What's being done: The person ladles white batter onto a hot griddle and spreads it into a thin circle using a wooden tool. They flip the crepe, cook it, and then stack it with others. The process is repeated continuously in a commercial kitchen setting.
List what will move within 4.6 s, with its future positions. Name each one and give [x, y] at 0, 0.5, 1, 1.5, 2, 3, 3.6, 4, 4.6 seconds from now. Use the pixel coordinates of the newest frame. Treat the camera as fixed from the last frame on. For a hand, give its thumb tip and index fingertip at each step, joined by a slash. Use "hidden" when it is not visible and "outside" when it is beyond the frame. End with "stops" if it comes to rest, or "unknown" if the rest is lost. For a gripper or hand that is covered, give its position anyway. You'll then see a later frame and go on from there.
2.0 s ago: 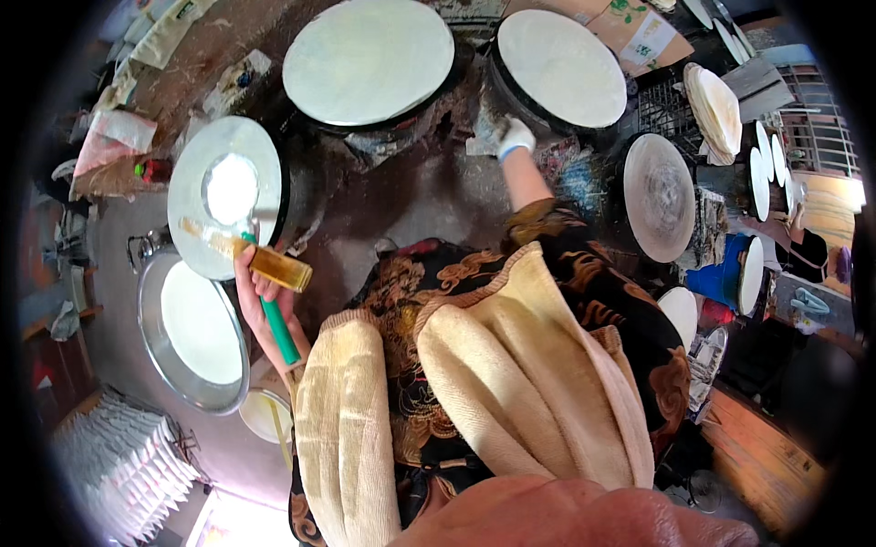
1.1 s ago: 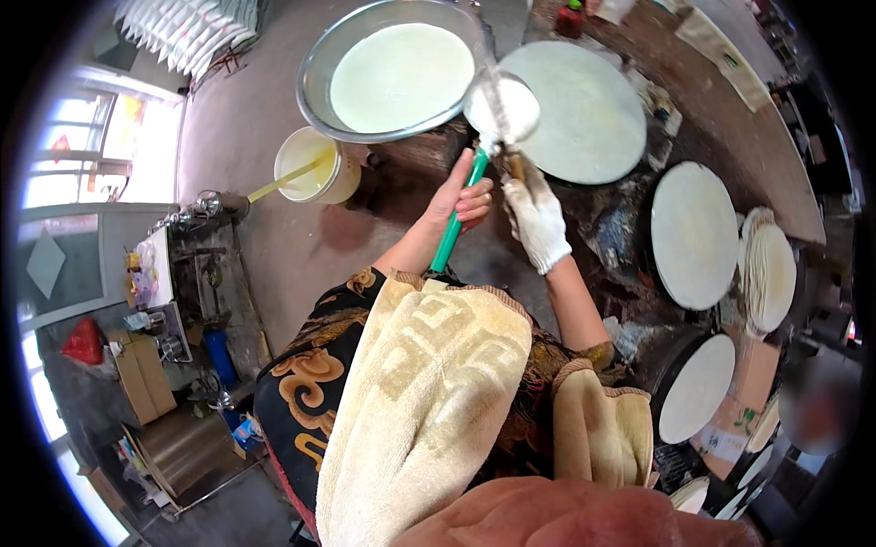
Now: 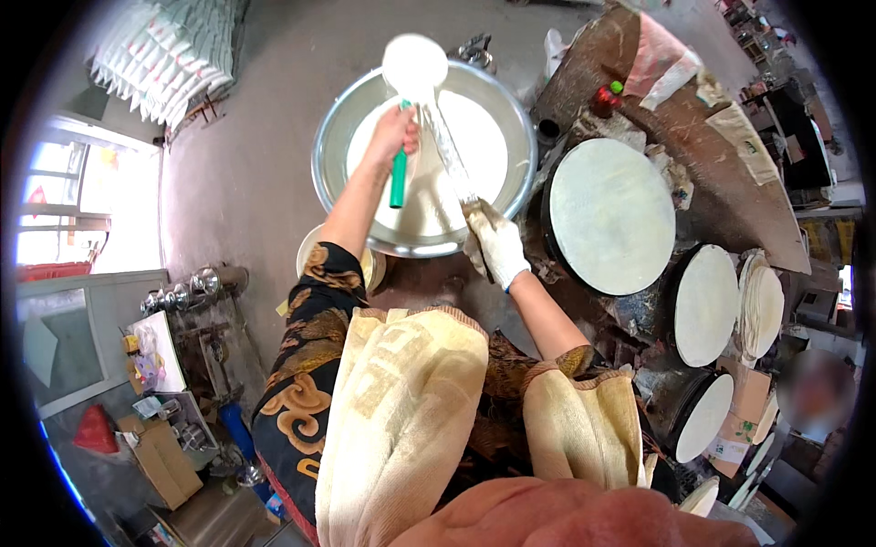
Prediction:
metal ladle with green handle: [407, 109] [344, 37] [581, 215] [697, 447] [636, 540] [660, 535] [679, 524] [683, 513] [674, 511]
long flat wooden spreader: [453, 164] [516, 61] [663, 287] [629, 499] [596, 544] outside outside outside outside
left hand: [415, 109]/[413, 113] [356, 37]/[352, 46] [582, 222]/[579, 223] [693, 449]/[691, 451] [632, 542]/[631, 541] [663, 524]/[661, 536] [677, 515]/[680, 526] [679, 506]/[686, 513] [666, 508]/[678, 510]
right hand: [476, 214]/[467, 210] [584, 157]/[562, 157] [656, 377]/[657, 361] [584, 518]/[585, 511] [574, 544]/[578, 532] outside/[622, 545] outside outside outside

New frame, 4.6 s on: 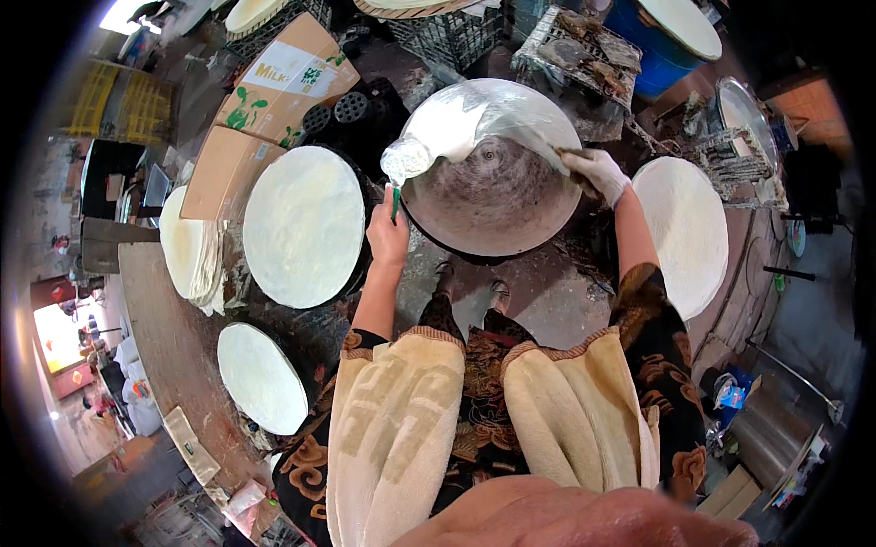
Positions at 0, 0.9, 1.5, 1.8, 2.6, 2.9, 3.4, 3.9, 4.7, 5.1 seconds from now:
metal ladle with green handle: [398, 183] [462, 268] [305, 224] [277, 261] [255, 276] [230, 303] [242, 304] [285, 286] [325, 266] [368, 262]
long flat wooden spreader: [509, 123] [468, 132] [489, 176] [488, 171] [427, 200] [494, 205] [514, 210] [534, 201] [559, 195] [576, 180]
left hand: [399, 210]/[391, 183] [445, 292]/[450, 266] [322, 240]/[312, 223] [283, 273]/[292, 275] [252, 283]/[262, 280] [234, 308]/[245, 313] [247, 311]/[258, 315] [283, 293]/[297, 299] [322, 275]/[332, 284] [369, 271]/[377, 263]
right hand: [559, 168]/[555, 169] [545, 141]/[543, 142] [556, 163]/[556, 165] [550, 157]/[547, 158] [450, 275]/[462, 267] [507, 283]/[519, 277] [528, 277]/[538, 272] [555, 272]/[564, 270] [578, 270]/[585, 263] [548, 233]/[555, 222]

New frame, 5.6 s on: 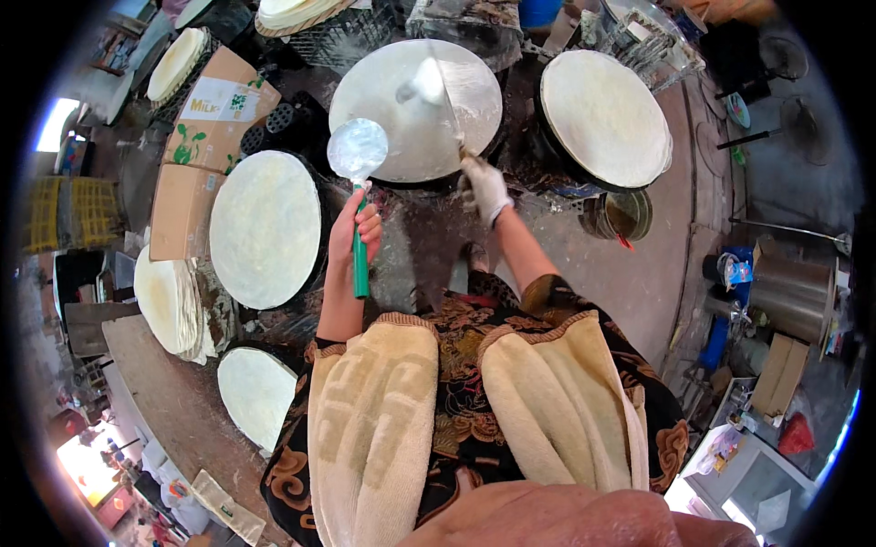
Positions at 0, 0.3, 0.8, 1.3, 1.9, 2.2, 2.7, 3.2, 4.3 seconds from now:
metal ladle with green handle: [360, 191] [365, 157] [375, 131] [360, 137] [308, 163] [377, 234] [437, 226] [465, 242] [450, 274]
long flat wooden spreader: [449, 107] [460, 94] [417, 127] [413, 100] [411, 161] [417, 195] [446, 266] [462, 256] [446, 288]
left hand: [355, 191]/[363, 194] [365, 150]/[363, 167] [382, 124]/[383, 128] [363, 128]/[363, 142] [312, 150]/[308, 190] [370, 224]/[373, 252] [434, 252]/[447, 219] [464, 247]/[460, 264] [457, 278]/[457, 264]
right hand: [466, 161]/[461, 154] [480, 129]/[477, 123] [441, 181]/[439, 172] [460, 160]/[455, 154] [449, 219]/[454, 202] [449, 232]/[444, 219] [534, 174]/[529, 175] [581, 184]/[584, 183] [600, 158]/[602, 153]

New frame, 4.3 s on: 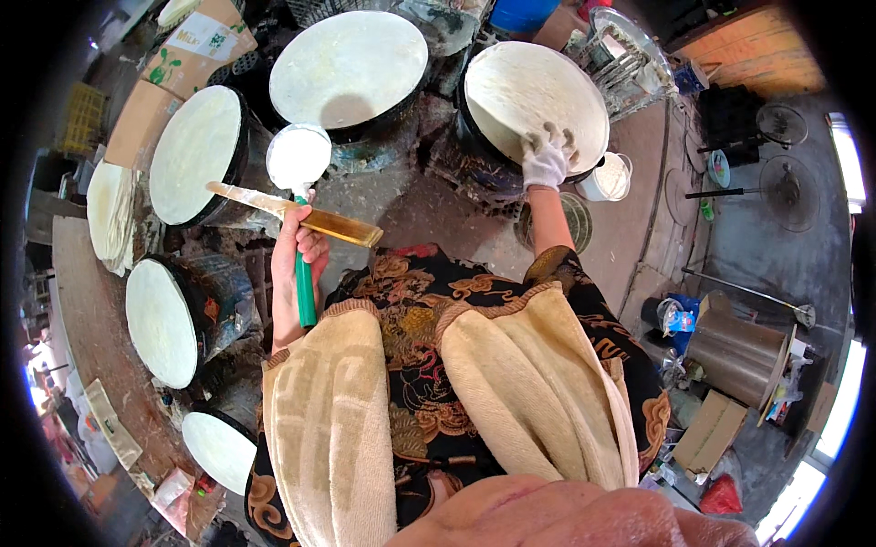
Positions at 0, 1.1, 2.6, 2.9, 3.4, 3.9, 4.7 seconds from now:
metal ladle with green handle: [301, 201] [197, 359] [132, 362] [131, 360] [137, 334] [184, 236] [591, 189]
long flat wooden spreader: [294, 213] [192, 367] [135, 371] [130, 371] [136, 311] [260, 195] [605, 237]
thin round cooked crepe: [537, 105] [168, 192] [84, 212] [82, 271] stops
left hand: [305, 205]/[312, 195] [203, 353]/[207, 365] [137, 361]/[143, 374] [134, 356]/[141, 366] [133, 329]/[143, 326] [185, 234]/[193, 239] [599, 190]/[595, 197]
right hand: [524, 143]/[528, 140] [185, 80]/[210, 41] [116, 166]/[127, 156] [115, 172]/[116, 163] [147, 324]/[132, 310] [313, 241]/[307, 248] [584, 286]/[569, 281]

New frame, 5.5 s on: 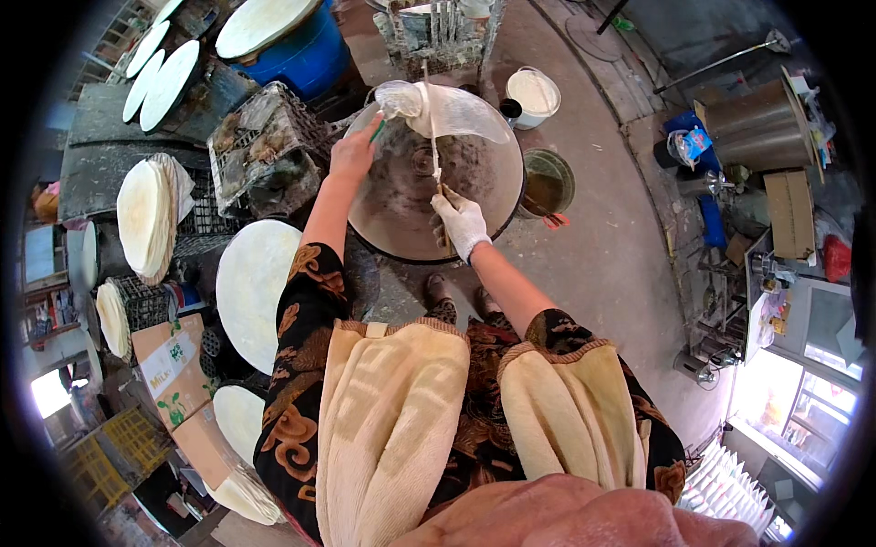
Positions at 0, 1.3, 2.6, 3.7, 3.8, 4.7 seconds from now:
metal ladle with green handle: [383, 118] [343, 213] [438, 279] [312, 337] [306, 338] [307, 396]
long flat wooden spreader: [434, 139] [421, 151] [389, 163] [457, 198] [489, 184] [467, 174]
left hand: [372, 145]/[383, 113] [352, 239]/[336, 212] [439, 305]/[425, 283] [318, 341]/[326, 335] [310, 343]/[311, 324] [309, 394]/[336, 423]
right hand: [440, 198]/[439, 195] [482, 171]/[477, 166] [452, 127]/[453, 128] [524, 138]/[516, 135] [566, 143]/[558, 141] [514, 225]/[519, 216]

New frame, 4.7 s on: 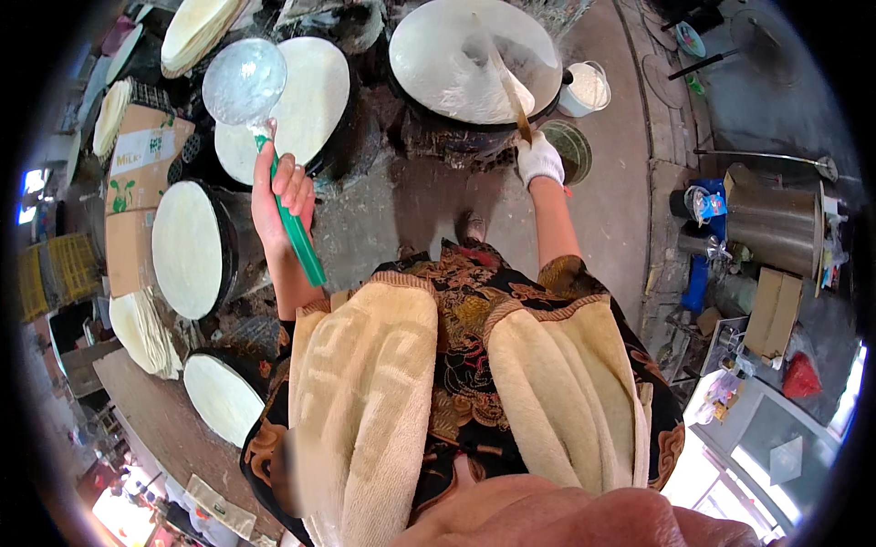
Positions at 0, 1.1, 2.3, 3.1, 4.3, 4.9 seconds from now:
metal ladle with green handle: [263, 142] [341, 97] [385, 87] [398, 116] [440, 75] [415, 32]
long flat wooden spreader: [504, 79] [494, 83] [538, 50] [542, 58] [500, 86] [434, 120]
left hand: [265, 145]/[270, 186] [334, 103]/[339, 127] [386, 97]/[395, 101] [396, 121]/[404, 121] [452, 79]/[448, 82] [415, 39]/[419, 47]
right hand: [525, 139]/[532, 139] [541, 134]/[545, 132] [537, 104]/[544, 92] [544, 100]/[542, 98] [506, 125]/[503, 117] [487, 165]/[484, 148]

